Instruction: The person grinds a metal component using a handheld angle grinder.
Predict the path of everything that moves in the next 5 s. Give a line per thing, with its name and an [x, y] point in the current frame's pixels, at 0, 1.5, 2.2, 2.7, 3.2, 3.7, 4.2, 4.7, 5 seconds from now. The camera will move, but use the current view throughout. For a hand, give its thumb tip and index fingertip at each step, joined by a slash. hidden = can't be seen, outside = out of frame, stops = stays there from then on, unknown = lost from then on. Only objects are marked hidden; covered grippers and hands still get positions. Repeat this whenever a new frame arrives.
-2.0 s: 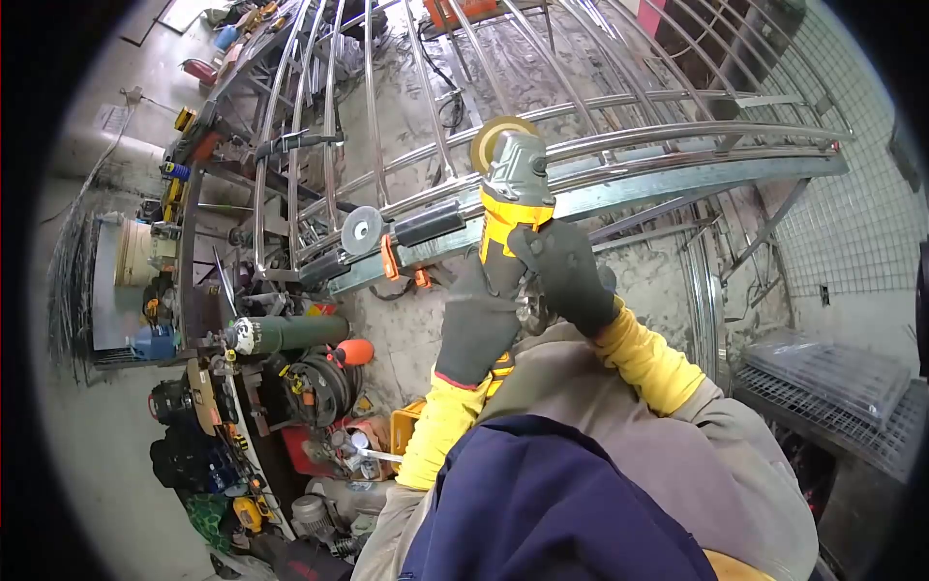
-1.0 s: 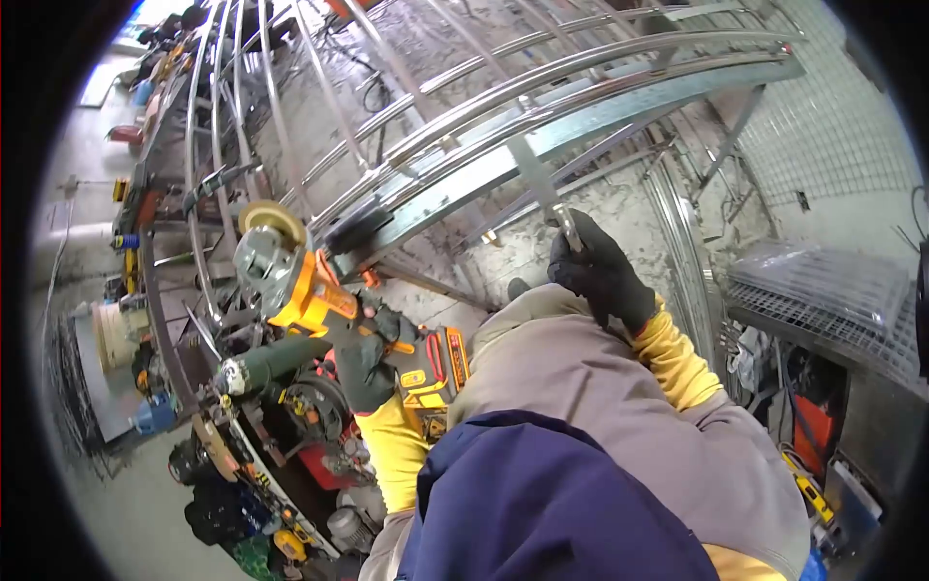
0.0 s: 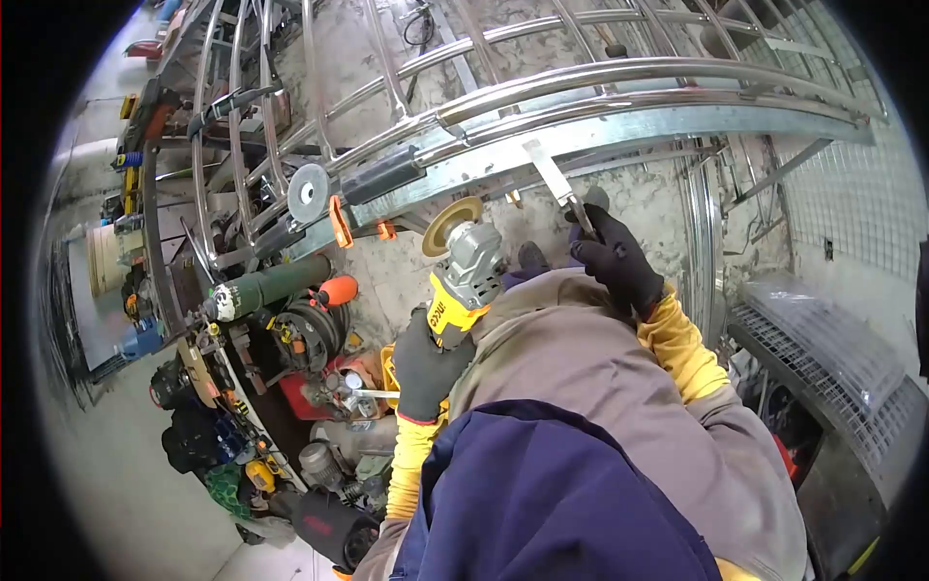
yellow cordless angle grinder: [456, 298] [490, 252] [494, 247] [503, 252] [510, 253] [504, 256] [502, 258] [511, 253] [510, 252]
locking pliers with clamped flat metal strip: [581, 218] [572, 186] [576, 175] stops
left hand: [468, 334]/[442, 323] [475, 281]/[456, 255] [480, 278]/[461, 256] [504, 282]/[470, 273] [507, 284]/[474, 276] [504, 287]/[470, 276] [503, 290]/[469, 274] [507, 282]/[474, 270] [507, 281]/[472, 269]
right hand: [579, 246]/[573, 216] [567, 209]/[561, 189] [585, 178]/[567, 175] [591, 162]/[577, 181] [592, 161]/[585, 194] [590, 164]/[570, 169] [580, 177]/[571, 165] [586, 175]/[573, 171] [588, 191]/[576, 170]

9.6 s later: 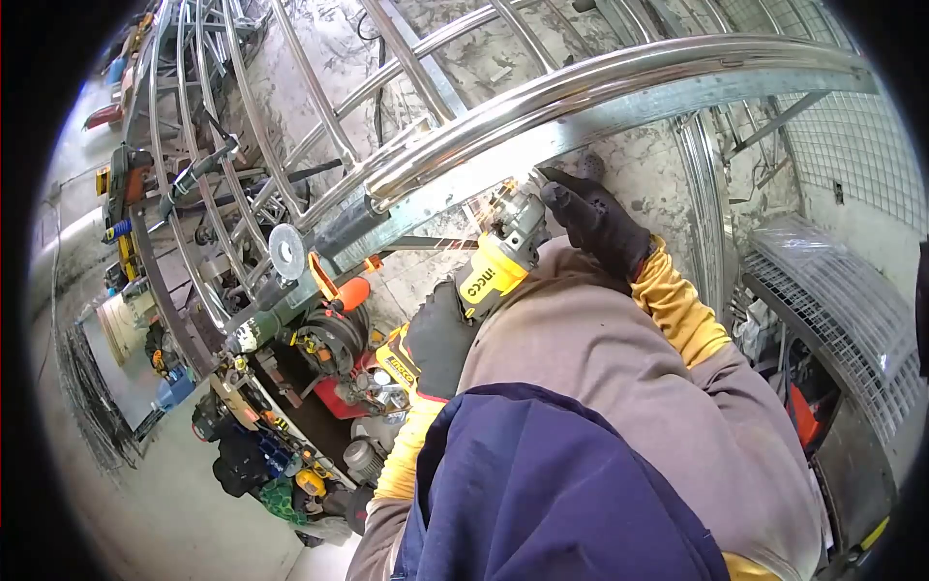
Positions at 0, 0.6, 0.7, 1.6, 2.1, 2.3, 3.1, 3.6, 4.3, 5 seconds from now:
right hand: [546, 200]/[533, 176] [547, 193]/[534, 175] [549, 201]/[536, 172] [551, 197]/[537, 183] [554, 208]/[533, 176] [563, 210]/[535, 178] [560, 212]/[534, 180] [553, 206]/[535, 177] [561, 210]/[533, 184] [561, 214]/[534, 184]

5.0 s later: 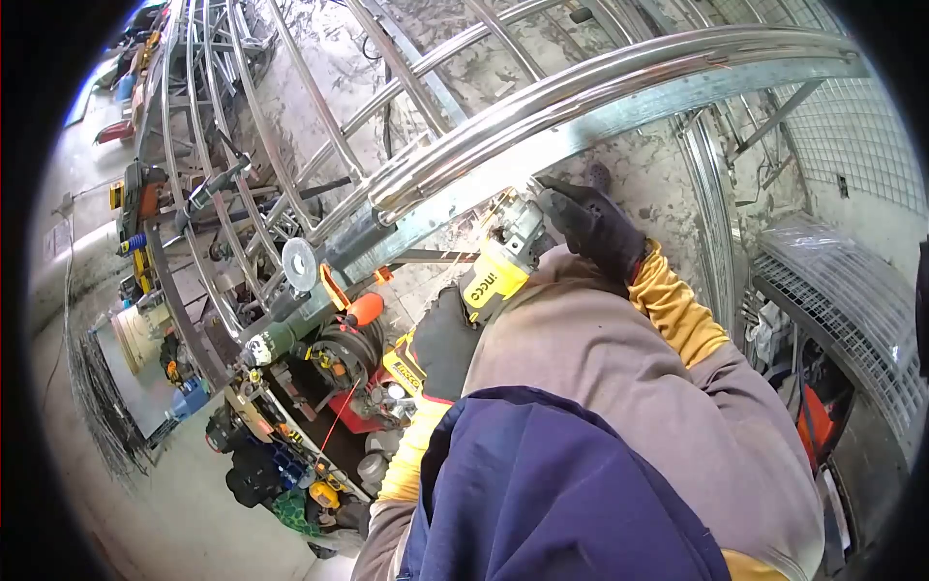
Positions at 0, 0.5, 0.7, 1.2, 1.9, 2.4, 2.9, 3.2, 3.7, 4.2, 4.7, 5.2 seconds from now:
yellow cordless angle grinder: [493, 279] [491, 281] [493, 278] [491, 282] [491, 282] [493, 279] [494, 278] [494, 278] [494, 277] [472, 302] [470, 314] [461, 317]
locking pliers with clamped flat metal strip: [540, 190] [541, 190] [540, 191] [541, 189] [540, 190] [540, 190] [540, 190] [540, 190] [540, 191] [575, 213] [611, 252] [576, 230]
right hand: [559, 220]/[531, 191] [559, 221]/[532, 186] [565, 221]/[530, 193] [563, 221]/[532, 192] [560, 214]/[534, 188] [559, 220]/[533, 187] [566, 223]/[533, 196] [547, 214]/[534, 188] [559, 224]/[533, 190] [565, 237]/[560, 187] [589, 268]/[574, 234] [564, 251]/[561, 211]

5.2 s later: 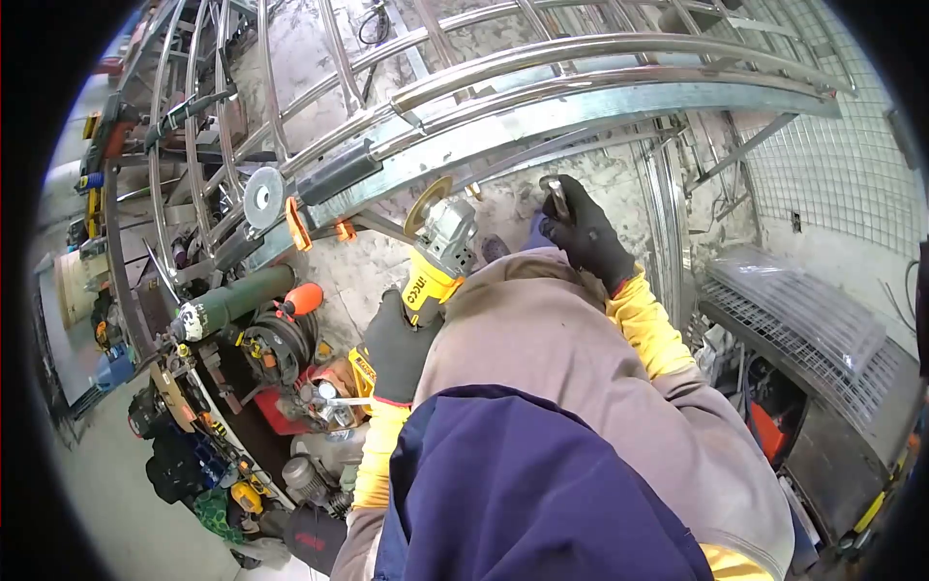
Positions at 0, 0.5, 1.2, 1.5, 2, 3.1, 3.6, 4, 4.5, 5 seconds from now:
yellow cordless angle grinder: [430, 279] [432, 282] [401, 303] [405, 322] [402, 321] [395, 307] [398, 299] [415, 283] stops
locking pliers with clamped flat metal strip: [560, 203] [545, 203] [550, 235] [522, 227] [513, 187] [449, 167] [429, 180] stops
left hand: [440, 309]/[406, 307] [439, 316]/[409, 311] [421, 332]/[401, 319] [420, 350]/[408, 323] [423, 351]/[408, 319] [418, 330]/[394, 330] [410, 326]/[391, 335] [422, 316]/[402, 318] [422, 312]/[398, 313] [417, 309]/[392, 316]
right hand: [545, 223]/[547, 184] [527, 211]/[523, 183] [538, 189]/[508, 211] [509, 233]/[505, 206] [538, 206]/[500, 176] [494, 159]/[463, 148] [463, 165]/[434, 160] [456, 168]/[435, 158] [449, 161]/[447, 158] [456, 163]/[444, 160]

